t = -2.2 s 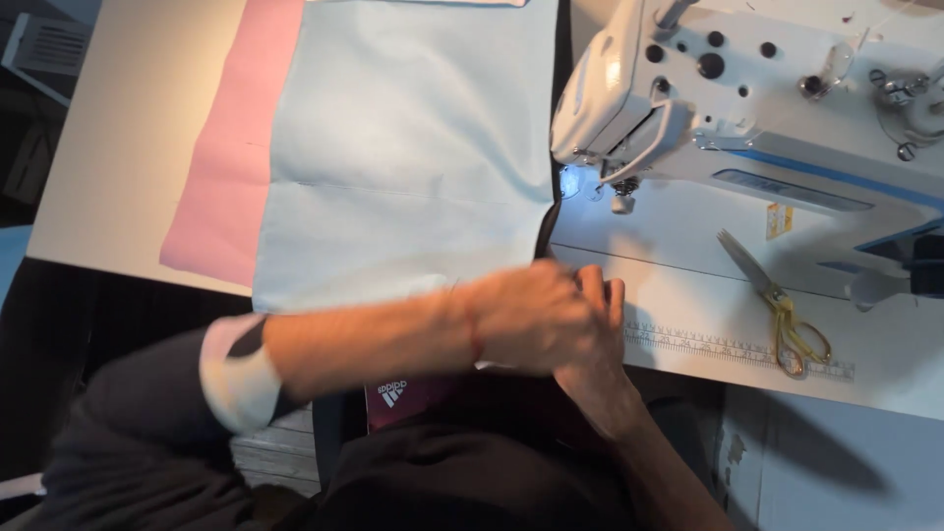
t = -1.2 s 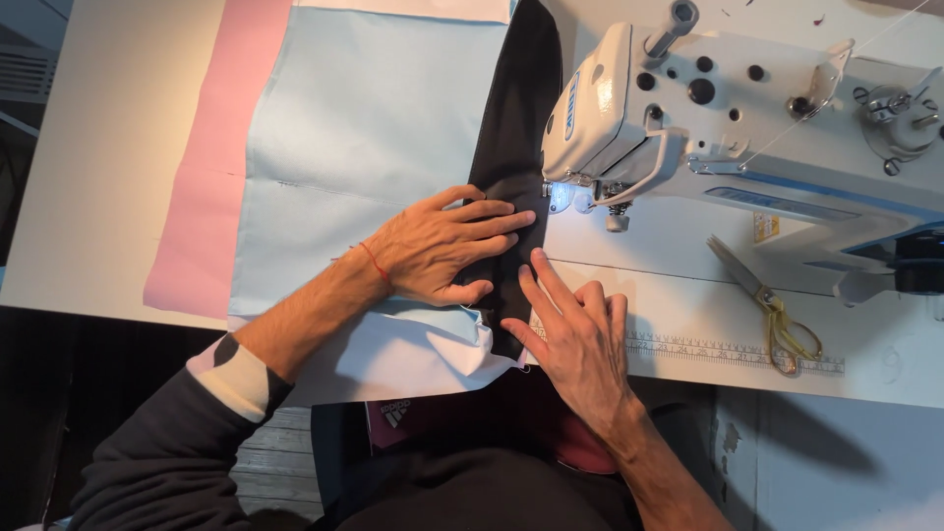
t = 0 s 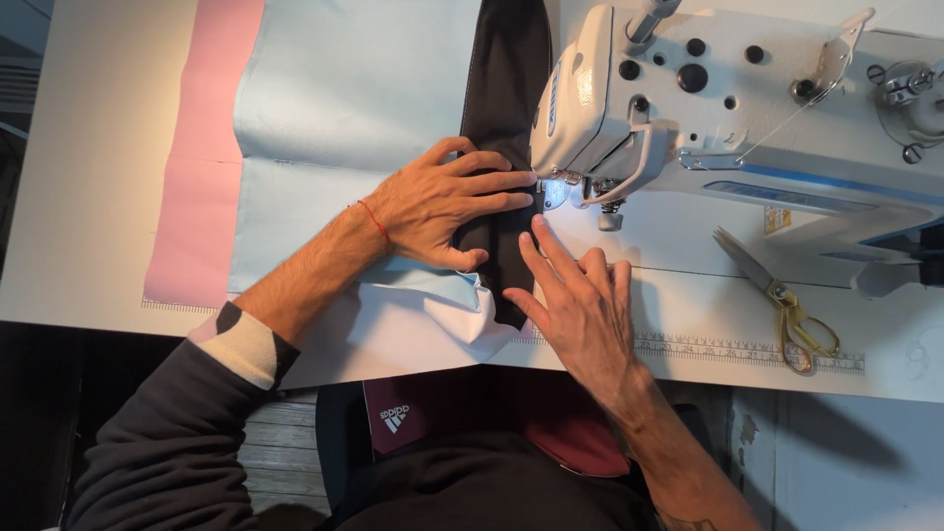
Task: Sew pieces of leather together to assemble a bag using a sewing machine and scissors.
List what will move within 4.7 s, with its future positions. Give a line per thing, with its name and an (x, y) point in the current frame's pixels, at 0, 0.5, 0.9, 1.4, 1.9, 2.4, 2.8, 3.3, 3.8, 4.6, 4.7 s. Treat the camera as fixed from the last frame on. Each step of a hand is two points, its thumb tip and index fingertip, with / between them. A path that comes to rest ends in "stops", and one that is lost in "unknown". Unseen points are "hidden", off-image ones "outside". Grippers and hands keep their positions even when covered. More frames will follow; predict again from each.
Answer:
light blue, pink, white and black leather bag panels: (361, 162) (363, 143) (365, 123) (375, 129) (370, 149) (375, 152) (371, 152) (383, 155) (379, 156) (371, 153) (372, 152)
left hand: (484, 255)/(520, 198) (491, 236)/(529, 176) (490, 224)/(526, 167) (488, 207)/(521, 171) (489, 299)/(499, 294) (508, 307)/(518, 299) (504, 320)/(512, 313) (496, 322)/(526, 300) (515, 332)/(552, 278) (492, 299)/(492, 264) (493, 297)/(488, 264)
right hand: (512, 301)/(531, 243) (514, 279)/(534, 223) (515, 264)/(538, 210) (536, 279)/(550, 230) (540, 351)/(534, 312) (456, 409)/(477, 326) (422, 417)/(449, 332) (544, 289)/(542, 254) (520, 314)/(538, 287) (523, 308)/(532, 258) (523, 308)/(533, 258)

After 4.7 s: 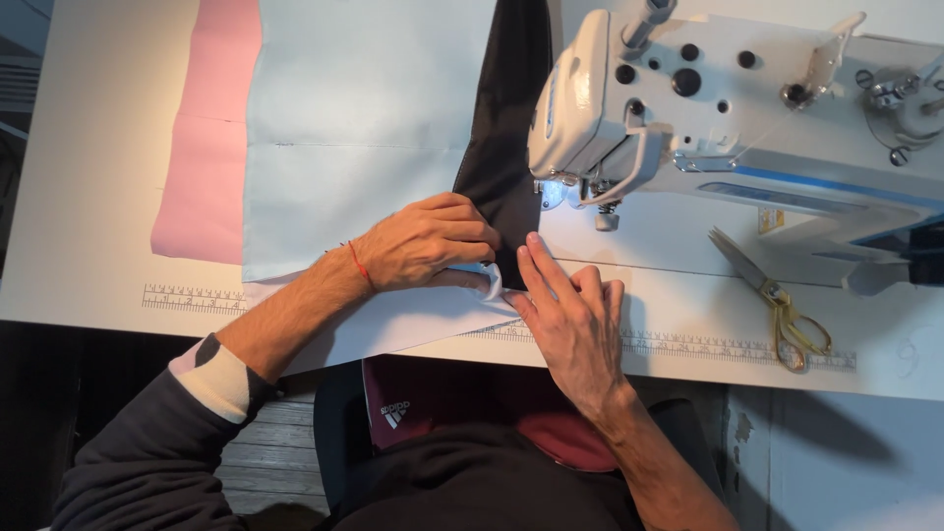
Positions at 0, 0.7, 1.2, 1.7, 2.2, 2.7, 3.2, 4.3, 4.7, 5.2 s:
light blue, pink, white and black leather bag panels: (364, 148) (367, 132) (369, 123) (377, 101) (375, 91) (376, 76) (378, 80) (366, 84) (366, 78) (364, 61)
left hand: (484, 292)/(480, 260) (487, 278)/(477, 247) (490, 268)/(482, 232) (484, 245)/(486, 201) (491, 234)/(511, 184) (486, 221)/(512, 172) (510, 251)/(522, 237) (509, 253)/(518, 246) (514, 237)/(521, 231) (516, 215)/(520, 208)
right hand: (514, 304)/(525, 254) (517, 290)/(532, 238) (517, 282)/(532, 232) (518, 262)/(537, 224) (518, 249)/(540, 209) (530, 252)/(555, 208) (510, 321)/(516, 288) (434, 337)/(486, 274) (431, 326)/(488, 265) (425, 304)/(489, 250)

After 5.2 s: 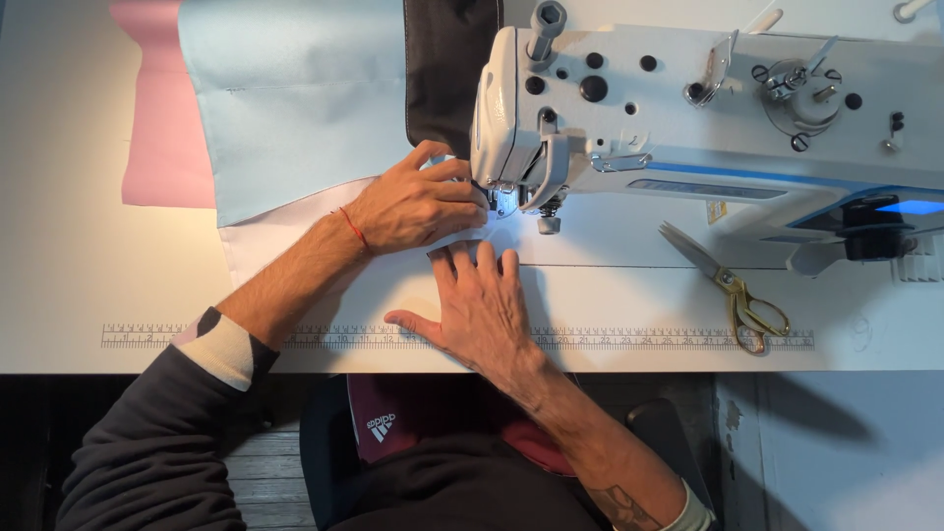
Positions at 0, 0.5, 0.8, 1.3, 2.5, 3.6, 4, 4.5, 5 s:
light blue, pink, white and black leather bag panels: (304, 91) (302, 81) (304, 72) (309, 72) (275, 241) (345, 349) (340, 363) (347, 360) (379, 357)
left hand: (473, 226)/(477, 219) (474, 213)/(473, 206) (476, 210)/(477, 201) (477, 213)/(478, 202) (316, 449)/(293, 361) (450, 508)/(512, 466) (495, 272)/(496, 267) (450, 263)/(499, 246) (470, 260)/(493, 244)
right hand: (388, 323)/(450, 263) (384, 309)/(446, 248) (403, 313)/(440, 251) (667, 272)/(661, 258) (562, 358)/(563, 333) (537, 394)/(533, 393) (519, 401)/(511, 400) (528, 413)/(528, 415) (608, 390)/(593, 383)

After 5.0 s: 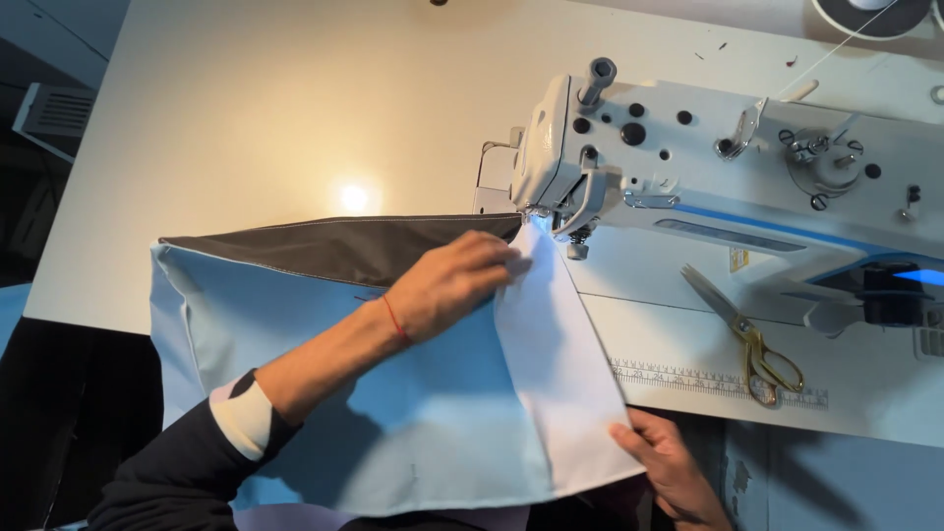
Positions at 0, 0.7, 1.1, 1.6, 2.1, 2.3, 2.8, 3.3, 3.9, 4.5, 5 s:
light blue, pink, white and black leather bag panels: (391, 372) (342, 335) (323, 317) (321, 324) (315, 325) (313, 321) (311, 312) (308, 305) (305, 302) (306, 299) (313, 281)
left hand: (488, 285)/(511, 271) (505, 264)/(513, 233) (493, 313)/(505, 224) (496, 324)/(509, 233) (495, 322)/(509, 239) (495, 321)/(510, 236) (496, 318)/(518, 233) (497, 313)/(522, 232) (500, 302)/(521, 237) (504, 328)/(516, 245) (508, 314)/(525, 234)
right hand: (617, 430)/(602, 422) (486, 438)/(487, 423) (467, 446)/(492, 445) (468, 420)/(471, 437) (474, 419)/(469, 427) (475, 420)/(470, 428) (477, 428)/(468, 426) (476, 423)/(463, 414) (479, 419)/(465, 406) (484, 423)/(478, 433) (483, 418)/(480, 425)

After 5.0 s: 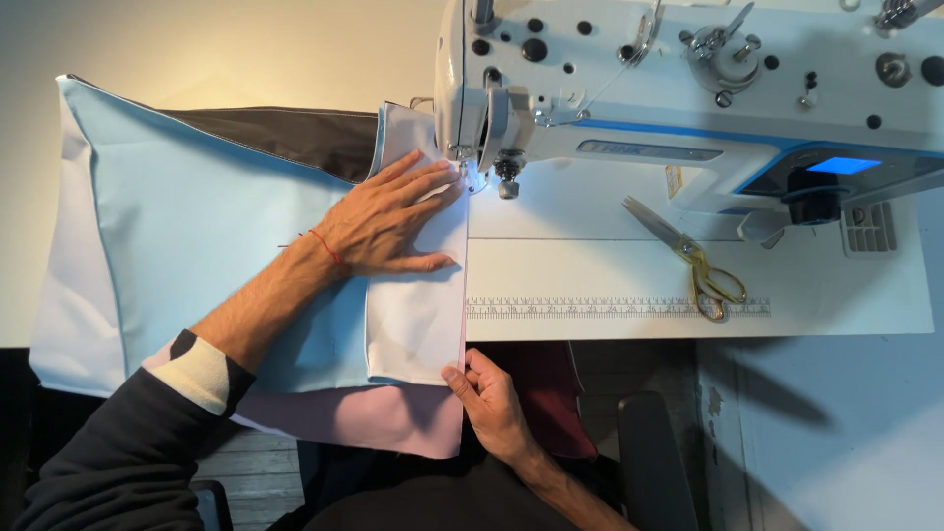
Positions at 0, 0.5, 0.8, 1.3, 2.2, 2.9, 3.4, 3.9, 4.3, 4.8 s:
light blue, pink, white and black leather bag panels: (251, 254) (248, 246) (249, 243) (249, 242) (245, 225) (247, 229) (250, 225) (235, 225) (240, 218) (239, 206)
left hand: (451, 264)/(458, 185) (448, 258)/(448, 188) (443, 288)/(446, 203) (441, 291)/(446, 198) (438, 345)/(444, 264) (431, 353)/(441, 334) (433, 354)/(445, 332) (415, 144)/(413, 137) (435, 84)/(429, 73) (439, 90)/(443, 67)
right hand: (444, 371)/(443, 379) (443, 363)/(444, 380) (442, 360)/(443, 378) (450, 357)/(452, 383) (445, 379)/(446, 383) (443, 381)/(435, 378) (464, 364)/(476, 342) (431, 372)/(440, 344) (427, 378)/(434, 342) (428, 379)/(438, 329)

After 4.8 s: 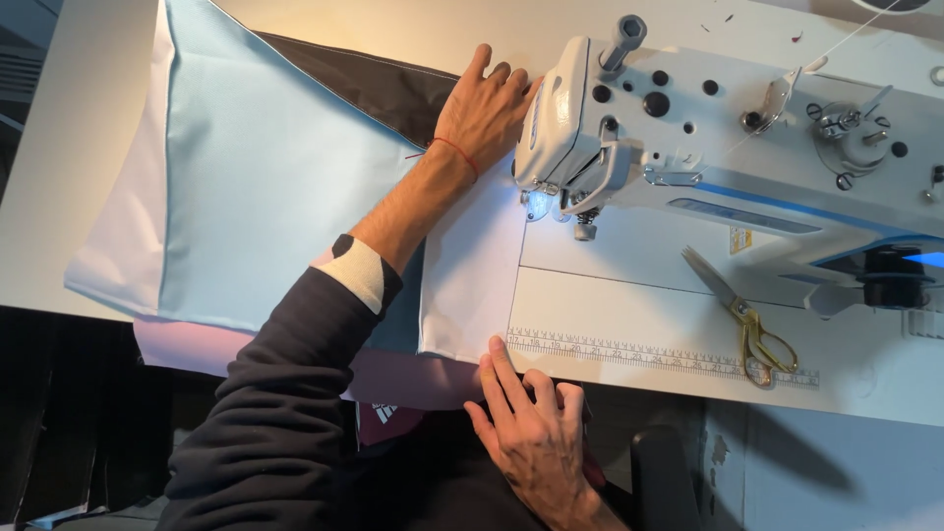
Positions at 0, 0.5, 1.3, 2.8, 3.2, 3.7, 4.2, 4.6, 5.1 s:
light blue, pink, white and black leather bag panels: (302, 199) (305, 192) (309, 167) (335, 110) (325, 131) (315, 139) (317, 141) (303, 145) (316, 156)
left hand: (521, 101)/(529, 77) (532, 90)/(526, 77) (543, 72)/(527, 54) (561, 2)/outside (491, 124)/(467, 111) (514, 64)/(517, 54) (530, 114)/(519, 105) (521, 145)/(507, 126) (526, 141)/(518, 126)
right hand: (471, 406)/(490, 358) (473, 404)/(496, 352) (468, 381)/(501, 320) (470, 328)/(511, 262) (509, 291)/(507, 268) (503, 286)/(501, 268) (519, 296)/(512, 272) (517, 291)/(515, 282) (488, 324)/(531, 263)

